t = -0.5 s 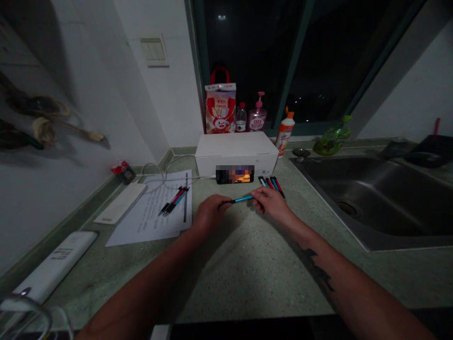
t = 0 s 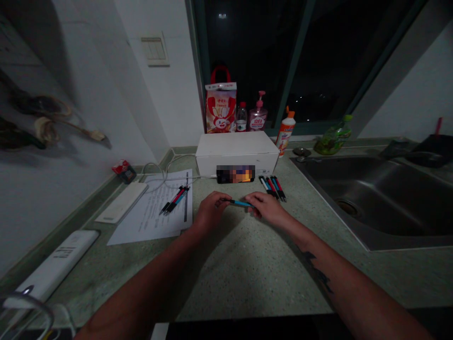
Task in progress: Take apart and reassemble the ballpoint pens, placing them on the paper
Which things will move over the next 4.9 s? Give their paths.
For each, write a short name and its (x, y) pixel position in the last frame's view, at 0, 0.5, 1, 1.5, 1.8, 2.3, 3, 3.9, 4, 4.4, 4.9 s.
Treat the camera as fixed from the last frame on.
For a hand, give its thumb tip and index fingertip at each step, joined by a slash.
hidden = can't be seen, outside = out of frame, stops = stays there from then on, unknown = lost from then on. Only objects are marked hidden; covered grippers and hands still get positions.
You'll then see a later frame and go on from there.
blue ballpoint pen: (242, 204) (242, 205) (244, 204) (244, 204) (245, 203) (256, 192) (241, 199) (244, 204) (243, 205) (238, 204) (239, 204)
black pen grip section: (233, 202) (234, 205) (235, 204) (234, 204) (233, 204) (218, 192) (235, 215) (235, 215) (235, 215) (234, 214) (227, 204)
thin white ink refill: hidden hidden hidden hidden hidden (234, 190) (245, 214) (245, 214) (245, 214) (240, 212) (239, 205)
left hand: (227, 202)/(230, 200) (231, 203)/(230, 208) (231, 202)/(229, 206) (229, 201)/(229, 208) (230, 204)/(230, 203) (218, 195)/(218, 192) (237, 210)/(239, 206) (230, 211)/(232, 209) (230, 210)/(232, 209) (234, 217)/(235, 216) (224, 206)/(229, 204)
right hand: (245, 198)/(245, 205) (243, 207)/(239, 207) (244, 205)/(241, 204) (244, 205)/(241, 204) (245, 204)/(242, 203) (254, 194)/(251, 192) (239, 207)/(235, 206) (247, 206)/(245, 204) (246, 206)/(244, 204) (242, 205)/(241, 206) (250, 202)/(248, 204)

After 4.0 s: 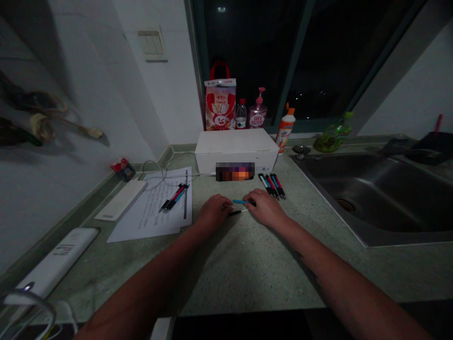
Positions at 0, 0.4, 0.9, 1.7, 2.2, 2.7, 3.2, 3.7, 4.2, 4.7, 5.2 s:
black pen grip section: (235, 212) (234, 211) (226, 201) (223, 203) (232, 204) (236, 198) (236, 201) (236, 202) (241, 213) (243, 209) (240, 201)
thin white ink refill: (245, 210) (239, 209) (239, 202) (240, 209) stops
left hand: (229, 207)/(231, 206) (233, 214)/(235, 213) (223, 203)/(229, 201) (225, 204)/(226, 206) (235, 208)/(233, 200) (229, 200)/(231, 202) (230, 200)/(232, 204) (232, 202)/(234, 205) (219, 204)/(225, 205) (225, 205)/(228, 205) (232, 203)/(230, 202)
right hand: (246, 203)/(244, 202) (242, 202)/(240, 203) (250, 200)/(247, 201) (249, 207)/(246, 209) (239, 207)/(234, 204) (244, 197)/(242, 200) (240, 201)/(240, 202) (238, 203)/(236, 202) (240, 215)/(236, 212) (241, 212)/(240, 210) (240, 204)/(241, 203)

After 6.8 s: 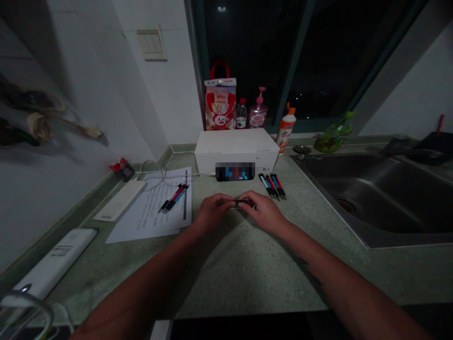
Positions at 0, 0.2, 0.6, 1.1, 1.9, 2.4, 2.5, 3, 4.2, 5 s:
black pen grip section: (239, 201) (240, 203) (237, 202) (243, 221) stops
left hand: (234, 204)/(233, 202) (234, 203)/(233, 202) (233, 204)/(233, 203) (231, 212)/(234, 213) (225, 206)/(229, 209) (225, 207)/(228, 211) (224, 206)/(227, 211) (226, 207)/(228, 212) (237, 220)/(238, 222) (226, 201)/(227, 202)
right hand: (240, 205)/(239, 202) (239, 205)/(238, 201) (240, 203)/(240, 205) (246, 208)/(245, 211) (247, 206)/(247, 209) (248, 206)/(248, 209) (249, 206)/(249, 209) (246, 206)/(247, 209) (246, 204)/(245, 203) (246, 203)/(245, 203)

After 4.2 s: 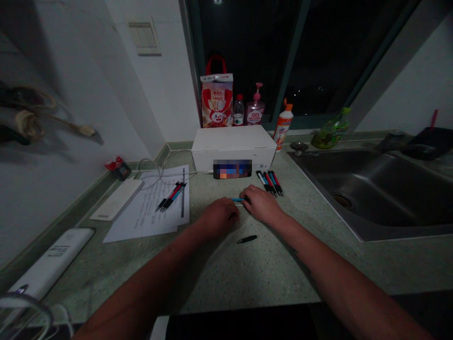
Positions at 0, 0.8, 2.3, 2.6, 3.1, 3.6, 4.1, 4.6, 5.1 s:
blue ballpoint pen: (239, 200) (235, 198) (240, 188) (252, 179) (247, 180) (242, 190) (248, 187) (247, 188) (239, 196)
black pen grip section: (248, 239) (248, 239) (248, 239) (265, 285) (252, 230) (248, 227) stops
thin white ink refill: (239, 206) (239, 206) (239, 206) (239, 206) (239, 206) (239, 206) (237, 198) (228, 189) (228, 197)
left hand: (235, 216)/(235, 218) (223, 198)/(224, 199) (235, 201)/(232, 193) (268, 309)/(260, 282) (249, 238)/(247, 237) (240, 218)/(239, 215) (222, 198)/(224, 201) (215, 190)/(220, 190) (222, 196)/(227, 197)
right hand: (243, 201)/(242, 199) (243, 199)/(242, 199) (241, 196)/(239, 193) (248, 186)/(249, 185) (247, 188)/(246, 186) (249, 193)/(245, 191) (254, 190)/(251, 189) (253, 191)/(249, 189) (244, 198)/(239, 197)

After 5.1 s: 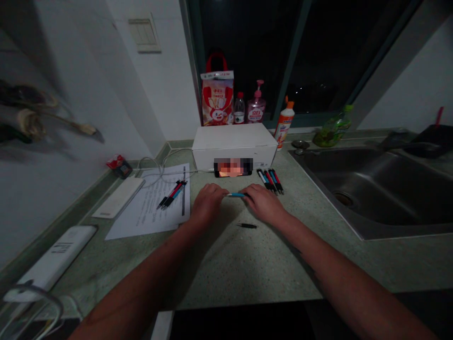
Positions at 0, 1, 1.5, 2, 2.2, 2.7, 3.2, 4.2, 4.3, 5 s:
blue ballpoint pen: (240, 195) (248, 187) (250, 186) (245, 188) (245, 190) (240, 195) stops
black pen grip section: (248, 226) (241, 216) (247, 219) (215, 186) (216, 188) (232, 196) stops
thin white ink refill: (229, 195) (238, 182) (241, 182) (232, 187) (234, 188) hidden hidden hidden hidden hidden
left hand: (223, 195)/(228, 195) (243, 221)/(245, 214) (241, 221)/(248, 214) (220, 188)/(216, 184) (221, 189)/(217, 186) (230, 195)/(228, 199) (230, 198)/(229, 196) (231, 195)/(228, 193) stops
right hand: (244, 197)/(240, 195) (249, 190)/(242, 184) (251, 189)/(244, 183) (249, 192)/(240, 187) (249, 192)/(239, 187) (243, 196)/(235, 194) stops

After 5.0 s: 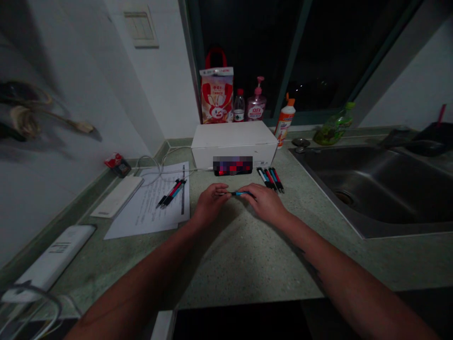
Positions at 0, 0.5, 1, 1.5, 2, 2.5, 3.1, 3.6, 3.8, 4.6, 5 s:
blue ballpoint pen: (241, 194) (241, 194) (248, 194) (248, 197) (246, 185) (260, 169) (285, 181) (289, 183) stops
black pen grip section: (229, 194) (231, 195) (241, 204) (243, 207) (241, 197) (265, 177) (281, 185) (295, 191) stops
blue ballpoint pen: (173, 194) (173, 194) (173, 194) (173, 194) (173, 194) (173, 194) (182, 184) (222, 193) (229, 200) (236, 199) (241, 196)
left hand: (230, 193)/(227, 193) (229, 192)/(227, 193) (241, 209)/(236, 208) (245, 216)/(242, 214) (239, 206)/(238, 206) (230, 201)/(231, 193) (175, 188)/(175, 189) (214, 199)/(218, 196) (227, 205)/(233, 200) (228, 197)/(229, 196) (227, 194)/(226, 198)
right hand: (241, 196)/(237, 195) (241, 196)/(237, 195) (249, 180)/(251, 172) (248, 181)/(246, 174) (239, 192)/(238, 188) (258, 175)/(260, 171) (284, 179)/(288, 174) (240, 194)/(237, 184) (236, 196)/(236, 197) (239, 199)/(238, 204) (241, 198)/(239, 198)

